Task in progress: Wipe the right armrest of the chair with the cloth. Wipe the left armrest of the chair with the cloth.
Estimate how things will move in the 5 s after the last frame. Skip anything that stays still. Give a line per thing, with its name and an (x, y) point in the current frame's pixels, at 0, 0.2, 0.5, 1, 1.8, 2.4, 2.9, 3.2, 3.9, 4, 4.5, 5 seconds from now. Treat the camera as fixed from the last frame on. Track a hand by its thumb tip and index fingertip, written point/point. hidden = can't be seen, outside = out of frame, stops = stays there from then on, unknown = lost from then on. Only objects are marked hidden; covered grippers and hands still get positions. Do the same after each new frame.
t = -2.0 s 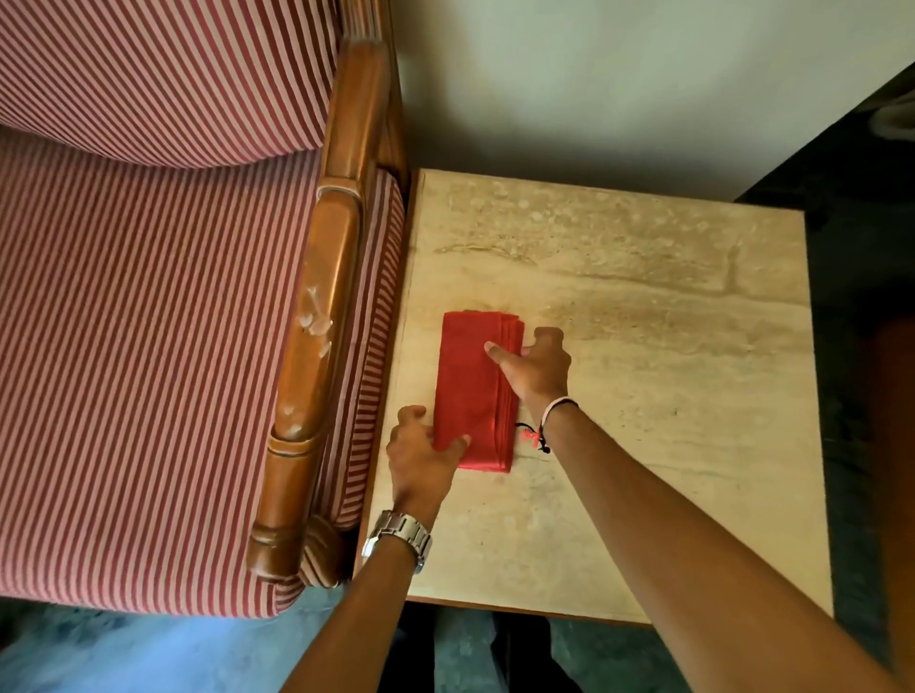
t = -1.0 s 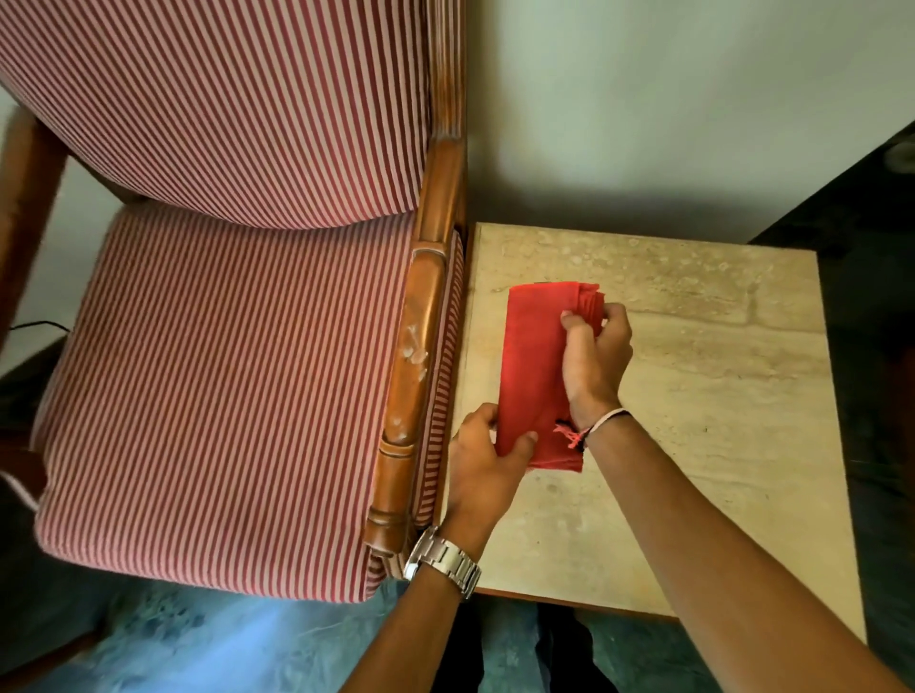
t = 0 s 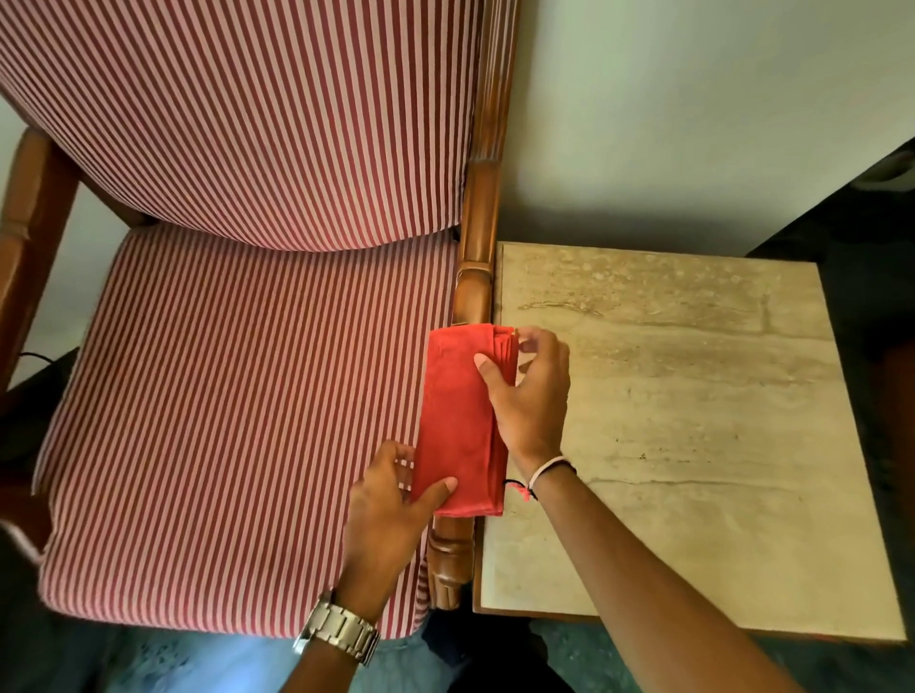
folded red cloth: (465, 419) (459, 419) (455, 417) (456, 415) (461, 368) (464, 324) (454, 424) (463, 352) (470, 343) (465, 341) (323, 337) (78, 310)
left hand: (454, 477)/(416, 450) (451, 476)/(414, 449) (399, 436)/(378, 411) (395, 417)/(376, 373) (396, 413)/(376, 368) (397, 410)/(376, 366) (398, 411)/(377, 366) (397, 410)/(377, 367) (456, 397)/(443, 379) (448, 394)/(436, 376) (286, 401)/(272, 376) (55, 388)/(49, 368)
right hand: (482, 352)/(513, 339) (458, 368)/(460, 336) (435, 394)/(454, 342) (420, 388)/(459, 334) (437, 351)/(462, 295) (438, 297)/(468, 252) (427, 402)/(450, 346) (433, 328)/(459, 277) (489, 287)/(497, 294) (487, 280)/(491, 284) (367, 266)/(368, 256) (125, 239)/(93, 217)

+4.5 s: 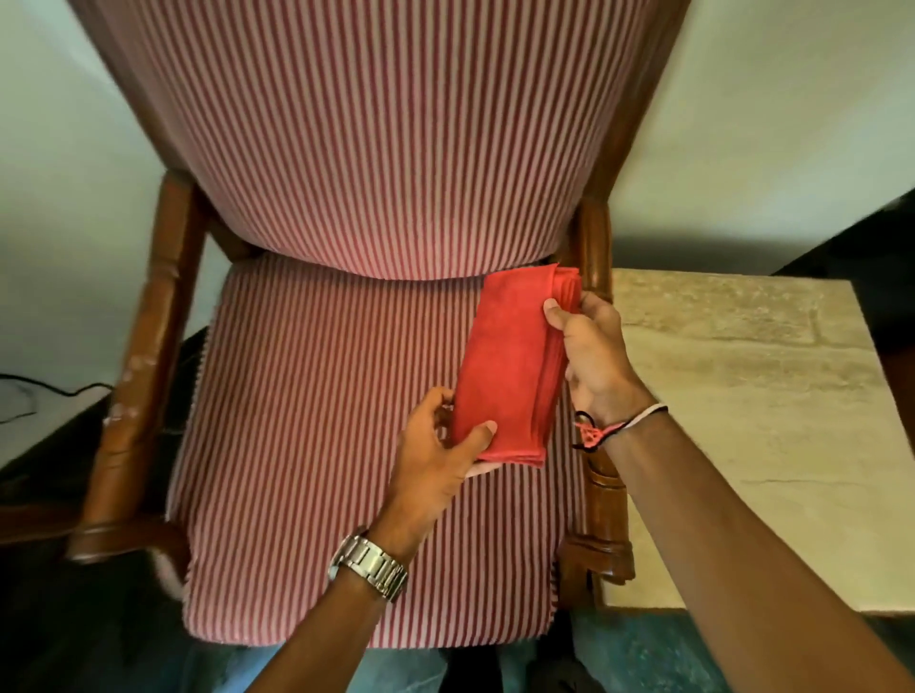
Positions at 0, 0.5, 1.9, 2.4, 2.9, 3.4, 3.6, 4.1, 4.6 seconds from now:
folded red cloth: (515, 364) (314, 349) (73, 397) (124, 398) (138, 346) (146, 333) (146, 309) (128, 382) (133, 328)
left hand: (491, 424)/(474, 401) (297, 422)/(279, 403) (92, 400)/(57, 350) (158, 399)/(140, 350) (173, 357)/(155, 306) (186, 343)/(169, 288) (178, 319)/(161, 268) (175, 392)/(160, 338) (162, 339)/(130, 290)
right hand: (545, 300)/(538, 290) (342, 283)/(326, 266) (178, 317)/(201, 322) (257, 374)/(284, 338) (261, 375)/(288, 337) (261, 373)/(287, 336) (263, 373)/(288, 336) (260, 373)/(286, 337) (250, 369)/(284, 337)

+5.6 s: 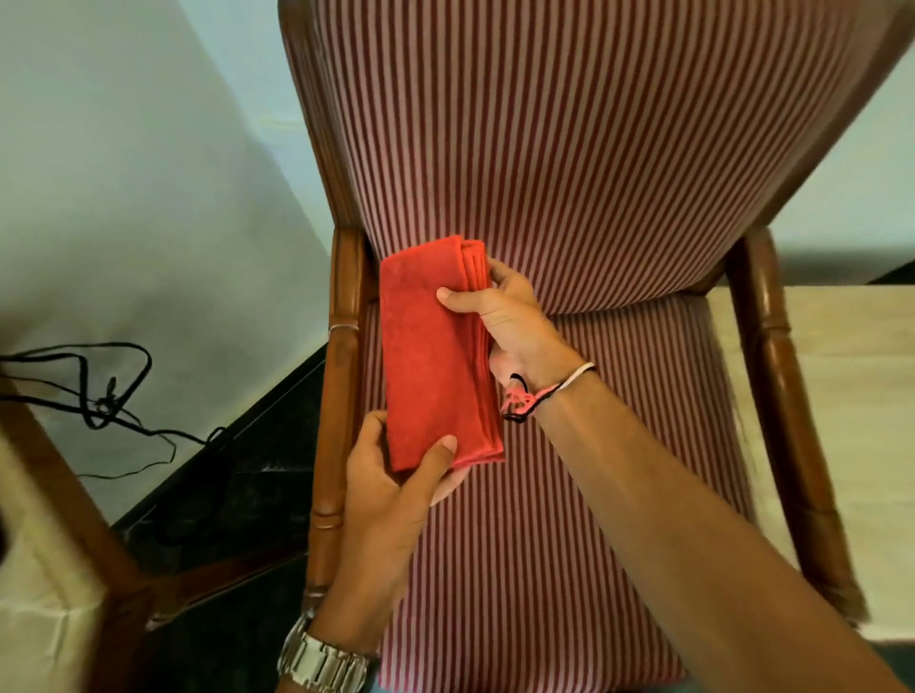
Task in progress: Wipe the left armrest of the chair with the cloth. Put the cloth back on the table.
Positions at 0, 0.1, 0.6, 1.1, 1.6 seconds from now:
folded red cloth: (440, 354) (478, 342) (847, 274) outside (873, 424)
left hand: (449, 436)/(427, 414) (490, 429)/(466, 398) (883, 394)/(831, 343) outside (914, 477)/(870, 465)
right hand: (433, 302)/(448, 272) (474, 285)/(476, 256) (824, 202)/(834, 162) outside (855, 368)/(834, 364)

